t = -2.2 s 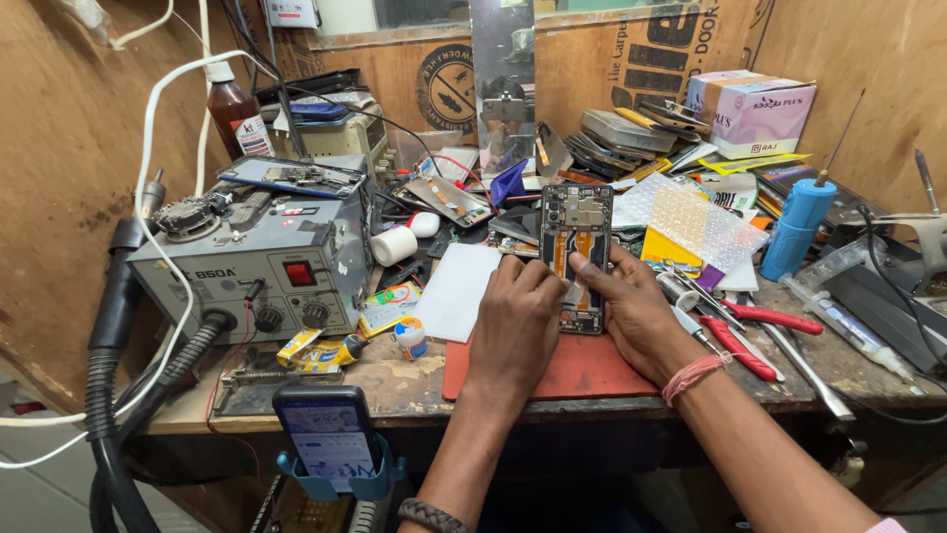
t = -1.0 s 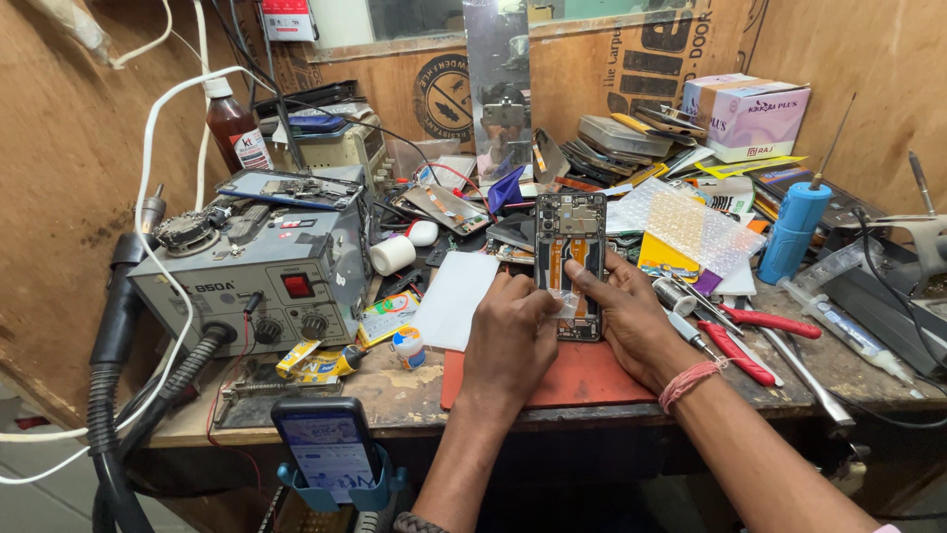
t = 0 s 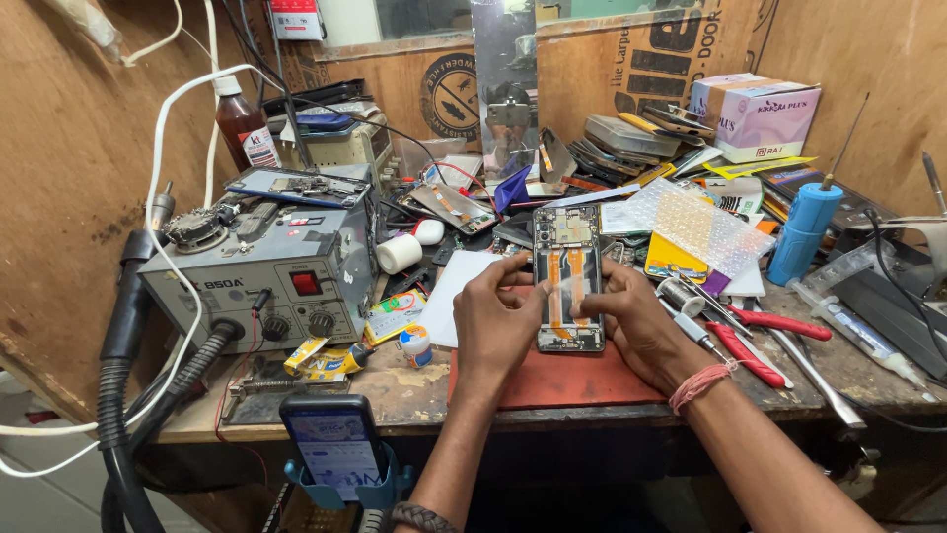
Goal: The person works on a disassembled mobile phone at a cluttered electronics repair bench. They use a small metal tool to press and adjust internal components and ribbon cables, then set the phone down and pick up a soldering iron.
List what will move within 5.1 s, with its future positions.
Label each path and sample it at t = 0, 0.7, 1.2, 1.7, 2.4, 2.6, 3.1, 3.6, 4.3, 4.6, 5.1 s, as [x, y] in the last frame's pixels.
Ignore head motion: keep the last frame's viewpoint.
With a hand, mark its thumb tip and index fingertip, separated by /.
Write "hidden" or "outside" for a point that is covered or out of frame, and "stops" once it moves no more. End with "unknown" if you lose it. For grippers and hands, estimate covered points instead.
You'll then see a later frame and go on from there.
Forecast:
disassembled phone with orange ribbon cables: [568, 277] [573, 278] [520, 253] [524, 256] stops
left hand: [543, 287]/[524, 258] [548, 297]/[536, 267] [513, 275]/[507, 260] [509, 272]/[505, 246] [506, 276]/[507, 252] [507, 274]/[507, 250] [509, 280]/[510, 255] stops
right hand: [579, 309]/[564, 277] [575, 267]/[560, 265] [640, 255]/[637, 250] [580, 300]/[586, 298] [605, 294]/[607, 285] [567, 282]/[573, 281] [533, 283]/[533, 265] [526, 288]/[525, 275] [527, 290]/[529, 280] stops

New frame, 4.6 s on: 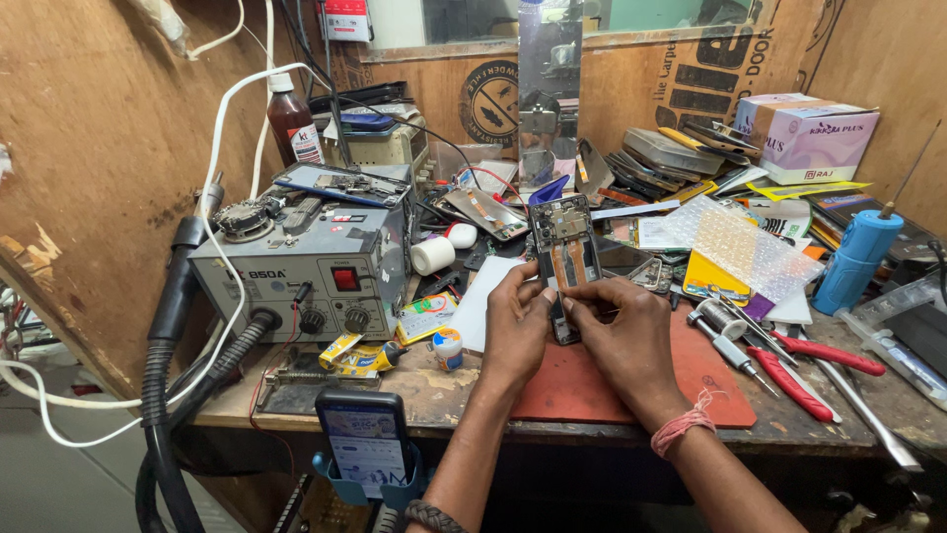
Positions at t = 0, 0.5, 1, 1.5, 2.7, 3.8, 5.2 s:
disassembled phone with orange ribbon cables: [567, 268] [569, 267] [570, 269] [570, 269] [568, 266] [575, 271] [553, 297]
small silver precision screwdriver: [731, 352] [731, 352] [731, 352] [731, 352] [731, 352] [731, 352] [619, 299]
left hand: [551, 290]/[550, 262] [553, 290]/[552, 261] [553, 291]/[552, 261] [553, 292]/[552, 262] [552, 290]/[550, 260] [552, 290]/[554, 263] [619, 317]/[616, 279]
right hand: [569, 301]/[571, 289] [570, 307]/[570, 290] [569, 312]/[570, 294] [570, 315]/[570, 301] [564, 324]/[571, 315] [622, 296]/[624, 287] [631, 312]/[632, 288]

